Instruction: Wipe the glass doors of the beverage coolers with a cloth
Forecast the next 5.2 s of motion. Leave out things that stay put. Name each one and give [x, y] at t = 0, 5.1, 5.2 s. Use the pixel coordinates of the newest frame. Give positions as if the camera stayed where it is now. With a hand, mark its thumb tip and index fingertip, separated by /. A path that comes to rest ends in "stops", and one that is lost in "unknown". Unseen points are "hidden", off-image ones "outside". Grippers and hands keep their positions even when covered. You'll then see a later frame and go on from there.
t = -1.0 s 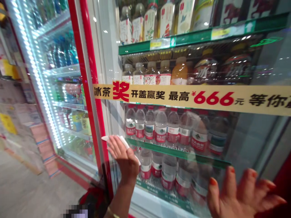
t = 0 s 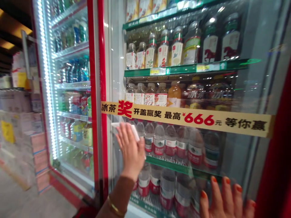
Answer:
white cleaning cloth: [129, 133] [139, 169] [140, 177]
left hand: [142, 140]/[129, 126] [156, 193]/[137, 166] [155, 195]/[139, 167]

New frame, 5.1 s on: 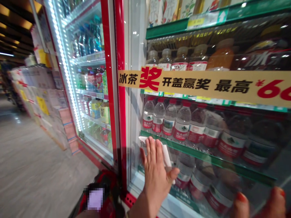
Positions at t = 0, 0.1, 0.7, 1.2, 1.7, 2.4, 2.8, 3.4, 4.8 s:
white cleaning cloth: [160, 151] [162, 160] [161, 150] [160, 160] [161, 174] [166, 156] [155, 163] [161, 152] outside
left hand: [181, 179]/[159, 148] [180, 180]/[161, 150] [179, 176]/[161, 146] [178, 179]/[161, 149] [183, 195]/[170, 169] [149, 159]/[140, 141] [147, 147]/[147, 135] [141, 153]/[140, 139] [146, 143]/[143, 132]

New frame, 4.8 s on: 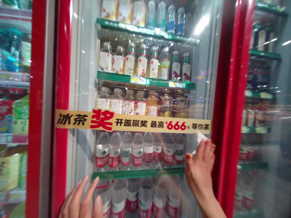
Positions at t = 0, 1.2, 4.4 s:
white cleaning cloth: [201, 140] [146, 114] hidden
left hand: [101, 192]/[96, 181] [115, 91]/[112, 64] [109, 190]/[122, 177]
right hand: [180, 154]/[197, 142] [137, 139]/[135, 109] unknown

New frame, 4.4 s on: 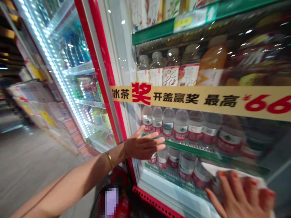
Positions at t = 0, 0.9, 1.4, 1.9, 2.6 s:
white cleaning cloth: hidden [189, 157] [187, 165] [222, 187] [219, 199]
left hand: [153, 152]/[163, 147] [153, 142]/[154, 131] [152, 143]/[154, 133] [169, 166]/[183, 170] [179, 164]/[193, 161]

